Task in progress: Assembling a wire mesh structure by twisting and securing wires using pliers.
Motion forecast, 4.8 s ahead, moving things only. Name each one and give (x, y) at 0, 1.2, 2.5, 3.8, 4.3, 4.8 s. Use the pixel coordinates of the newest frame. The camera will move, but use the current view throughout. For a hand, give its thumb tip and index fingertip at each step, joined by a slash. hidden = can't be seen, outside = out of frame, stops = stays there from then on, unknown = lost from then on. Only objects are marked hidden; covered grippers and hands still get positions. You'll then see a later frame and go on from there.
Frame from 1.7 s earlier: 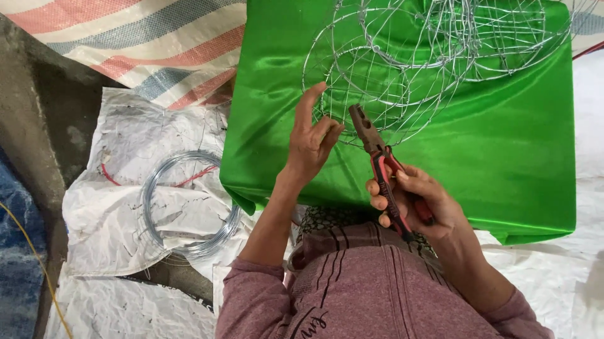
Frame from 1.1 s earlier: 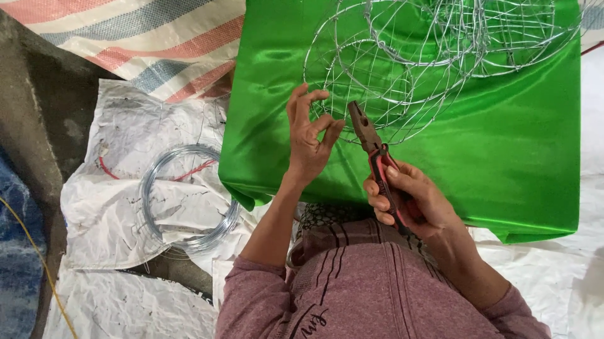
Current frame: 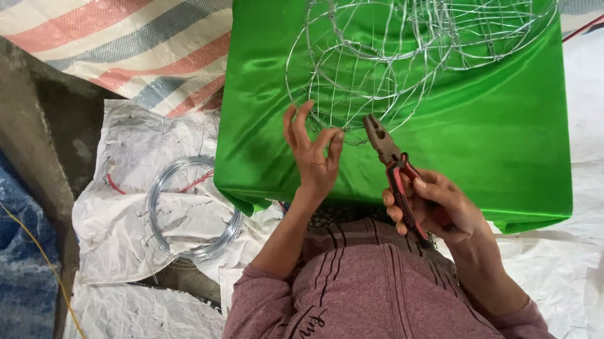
red and black pliers: (396, 166) (424, 141) (430, 134) (464, 151) (425, 170) (408, 158)
teardrop wire cage with twisted tip: (370, 57) (374, 42) (373, 49) (376, 56) (370, 58) (354, 49)
left hand: (341, 130)/(340, 135) (377, 100)/(374, 100) (377, 97)/(371, 97) (367, 129)/(355, 121) (371, 151)/(363, 132) (348, 133)/(348, 132)
right hand: (414, 187)/(394, 184) (447, 164)/(423, 164) (452, 159)/(424, 154) (481, 175)/(462, 177) (445, 192)/(421, 184) (433, 173)/(417, 178)

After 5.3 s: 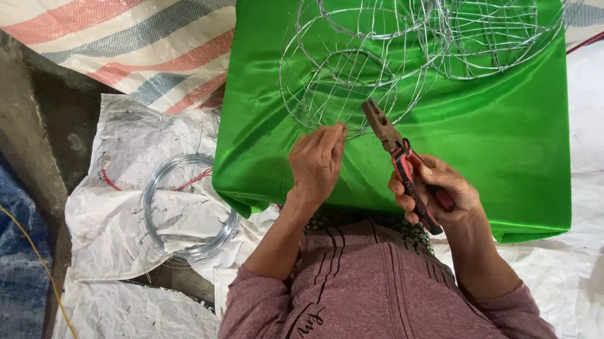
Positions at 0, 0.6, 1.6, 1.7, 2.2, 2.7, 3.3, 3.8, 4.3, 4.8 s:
red and black pliers: (400, 153) (388, 143) (384, 144) (390, 151) (390, 151) (393, 130) (414, 147) (382, 151) (377, 147) (370, 150)
teardrop wire cage with twisted tip: (359, 49) (356, 44) (354, 41) (351, 40) (348, 42) (343, 29) (343, 37) (349, 43) (341, 49) (344, 48)
left hand: (342, 134)/(344, 130) (332, 126)/(333, 125) (327, 121)/(329, 122) (323, 121)/(325, 118) (320, 115)/(321, 110) (324, 102)/(327, 82) (330, 118)/(319, 116) (331, 122)/(319, 122) (328, 117)/(323, 122) (329, 116)/(325, 113)
right hand: (422, 169)/(408, 173) (408, 158)/(397, 162) (401, 164)/(388, 166) (411, 171)/(397, 175) (412, 170)/(396, 171) (413, 153)/(393, 151) (429, 176)/(410, 171) (405, 172)/(386, 173) (402, 167)/(385, 169) (392, 168)/(378, 171)

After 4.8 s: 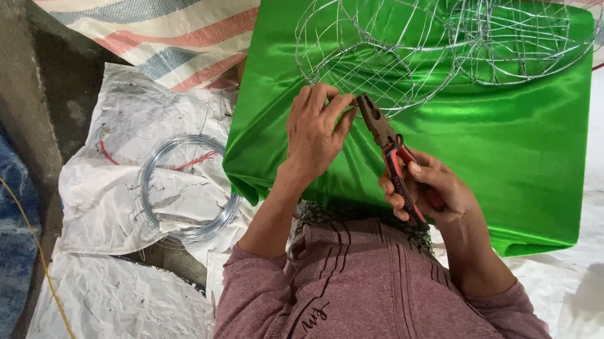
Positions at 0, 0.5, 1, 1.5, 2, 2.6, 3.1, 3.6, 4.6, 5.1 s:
red and black pliers: (392, 146) (396, 145) (386, 149) (450, 142) (515, 80) (512, 79) (465, 119) (394, 183) (515, 129) (391, 183)
teardrop wire cage with twisted tip: (379, 38) (380, 38) (382, 39) (393, 30) (403, 37) (426, 27) (397, 6) (390, 43) (409, 45) (414, 35)
left hand: (354, 107)/(350, 104) (355, 102)/(350, 104) (353, 103)/(339, 109) (346, 114)/(340, 112) (343, 110)/(342, 95) (406, 49)/(383, 12) (362, 8)/outside (378, 42)/(346, 30) (395, 32)/outside unknown
right hand: (413, 167)/(397, 168) (414, 167)/(400, 167) (395, 176)/(391, 174) (457, 173)/(436, 171) (492, 106)/(496, 94) (491, 104)/(492, 94) (455, 140)/(454, 126) (402, 193)/(385, 185) (497, 144)/(493, 139) (408, 187)/(391, 191)

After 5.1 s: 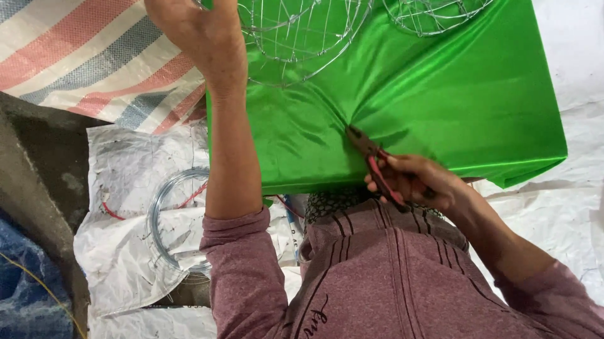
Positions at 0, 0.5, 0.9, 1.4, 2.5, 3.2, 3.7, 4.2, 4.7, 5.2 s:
red and black pliers: (375, 158) (448, 120) (453, 103) (446, 92) (430, 84) (422, 84) (415, 89) (414, 90) (405, 85) (398, 86)
teardrop wire cage with twisted tip: (341, 19) (343, 8) (354, 3) outside outside outside outside outside outside outside
right hand: (391, 156)/(377, 166) (451, 144)/(433, 132) (454, 136)/(439, 124) (444, 124)/(429, 111) (425, 105)/(416, 94) (419, 110)/(408, 102) (412, 108)/(403, 108) (411, 115)/(405, 116) (404, 109)/(397, 105) (396, 113)/(397, 109)

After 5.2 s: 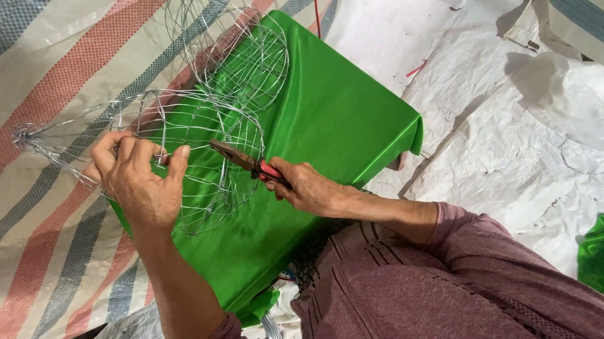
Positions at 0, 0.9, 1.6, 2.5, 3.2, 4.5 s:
red and black pliers: (258, 168) (275, 183) (270, 190) (283, 190) (297, 183) (296, 179)
teardrop wire cage with twisted tip: (159, 153) (179, 167) (175, 166) (168, 159) (168, 170) (157, 172)
left hand: (188, 146)/(161, 163) (193, 168)/(174, 165) (188, 174)/(171, 179) (170, 171)/(150, 168) (174, 208)/(106, 209) (174, 217)/(125, 231)
right hand: (272, 185)/(271, 181) (286, 203)/(284, 198) (285, 208)/(284, 203) (298, 208)/(297, 206) (314, 202)/(304, 202) (310, 199)/(301, 197)

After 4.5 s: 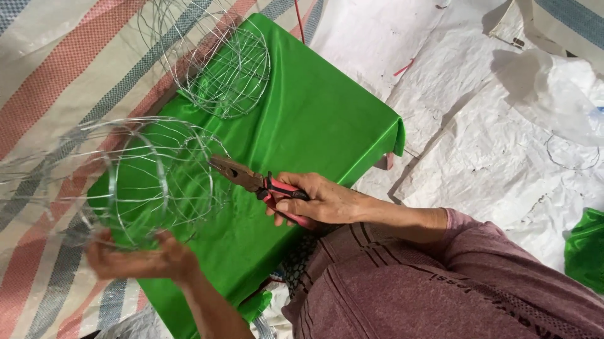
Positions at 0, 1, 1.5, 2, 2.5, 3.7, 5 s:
red and black pliers: (265, 187) (256, 192) (260, 195) (273, 182) (278, 207) (256, 209) (257, 165)
teardrop wire cage with twisted tip: (127, 184) (155, 180) (157, 179) (149, 177) (155, 174) (155, 183) (154, 181)
left hand: (146, 228)/(94, 244) (213, 230)/(186, 232) (217, 216)/(209, 222) (195, 235)/(177, 241) (189, 197)/(154, 192) (180, 203)/(163, 192) (206, 211)/(214, 188)
right hand: (279, 206)/(271, 204) (270, 210)/(265, 207) (276, 213)/(274, 210) (285, 204)/(284, 203) (292, 218)/(284, 221) (271, 215)/(268, 218) (282, 179)/(275, 167)

